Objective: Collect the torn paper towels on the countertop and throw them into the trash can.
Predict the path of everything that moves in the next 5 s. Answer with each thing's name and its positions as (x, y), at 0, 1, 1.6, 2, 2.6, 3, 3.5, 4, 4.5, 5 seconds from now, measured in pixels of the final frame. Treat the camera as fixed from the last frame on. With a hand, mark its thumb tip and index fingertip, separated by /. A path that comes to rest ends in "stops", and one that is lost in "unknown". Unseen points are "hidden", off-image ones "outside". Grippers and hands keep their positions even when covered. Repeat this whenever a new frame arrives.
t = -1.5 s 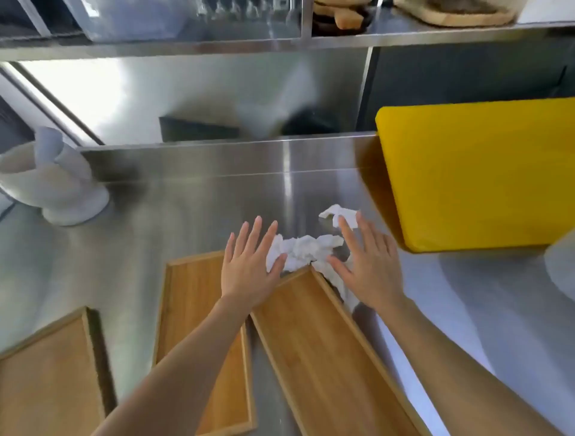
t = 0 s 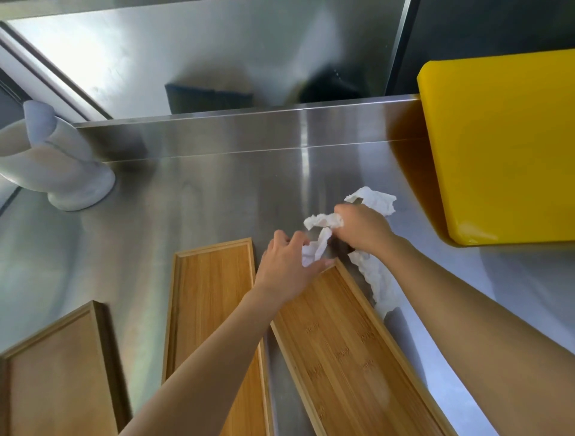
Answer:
crumpled white paper towel pieces: (314, 248) (379, 203) (373, 206) (449, 268) hidden hidden outside outside outside outside
long torn white paper towel: (376, 280) (390, 276) (445, 249) (573, 354) hidden hidden outside outside outside outside
left hand: (330, 258)/(308, 239) (375, 185)/(364, 166) (363, 205)/(357, 212) (438, 251)/(422, 266) unknown
right hand: (329, 223)/(335, 219) (383, 256)/(389, 252) (434, 228)/(445, 225) (543, 286)/(558, 293) unknown

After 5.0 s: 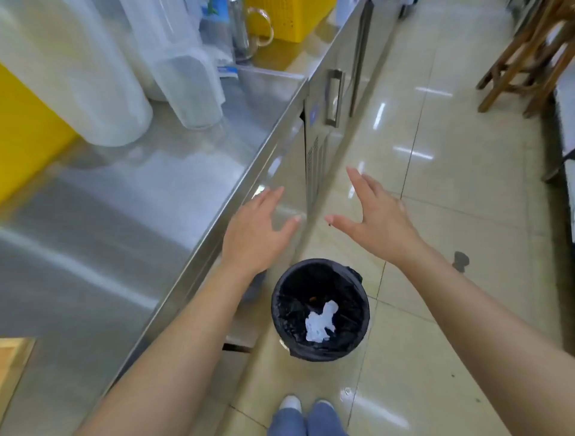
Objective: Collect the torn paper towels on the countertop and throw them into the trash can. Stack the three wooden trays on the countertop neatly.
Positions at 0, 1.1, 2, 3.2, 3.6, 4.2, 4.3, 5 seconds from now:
rectangular wooden tray: (11, 369) (11, 369) outside outside outside outside outside outside
left hand: (299, 213)/(282, 181) outside outside outside outside outside outside unknown
right hand: (327, 211)/(348, 159) outside outside outside outside outside outside outside

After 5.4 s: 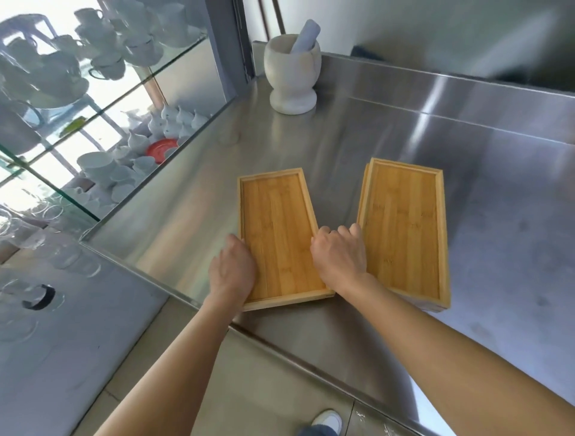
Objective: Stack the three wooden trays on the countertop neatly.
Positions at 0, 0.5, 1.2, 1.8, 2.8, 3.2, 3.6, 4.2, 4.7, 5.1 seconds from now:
rectangular wooden tray: (404, 230) (404, 230) (404, 230) (401, 294) (399, 294) (401, 294) (400, 292) (402, 294) (403, 294) (398, 291)
rectangular wooden tray: (363, 198) (363, 198) (363, 198) (394, 299) (392, 297) (393, 297) (391, 296) (392, 296) (393, 297) (387, 295)
rectangular wooden tray: (280, 237) (378, 198) (407, 223) stops
left hand: (241, 237)/(238, 248) (334, 189)/(327, 205) (358, 213)/(359, 222) (370, 285)/(359, 242) (365, 283)/(353, 250) (365, 280)/(352, 245) (364, 281)/(352, 252) (373, 285)/(350, 245) (368, 282)/(353, 247) (378, 228)/(359, 244)
right hand: (323, 234)/(324, 246) (427, 203)/(427, 222) (467, 235)/(472, 265) (423, 300)/(443, 260) (427, 298)/(441, 271) (433, 298)/(435, 276) (432, 299)/(437, 275) (435, 296)/(438, 269) (434, 297)/(448, 265) (452, 239)/(428, 253)

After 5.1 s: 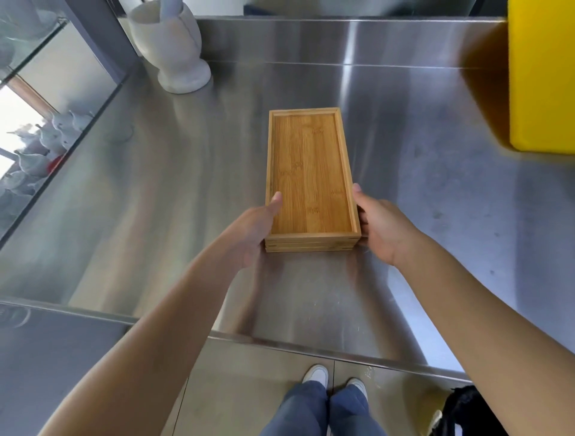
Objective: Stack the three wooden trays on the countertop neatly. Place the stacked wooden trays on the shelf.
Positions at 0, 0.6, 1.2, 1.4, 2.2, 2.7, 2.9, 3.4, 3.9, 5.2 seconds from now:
rectangular wooden tray: (312, 243) (308, 241) (314, 243) (317, 240) outside outside outside outside outside outside
rectangular wooden tray: (311, 249) (308, 248) (314, 250) (317, 248) outside outside outside outside outside outside
rectangular wooden tray: (309, 172) (308, 170) (311, 171) (313, 170) outside outside outside outside outside outside
left hand: (279, 188)/(274, 208) (268, 188)/(272, 205) (276, 194)/(275, 209) (276, 195)/(282, 209) outside outside outside outside outside outside
right hand: (345, 180)/(337, 199) (349, 200)/(347, 214) (351, 177)/(341, 193) (356, 178)/(345, 189) outside outside outside outside outside outside

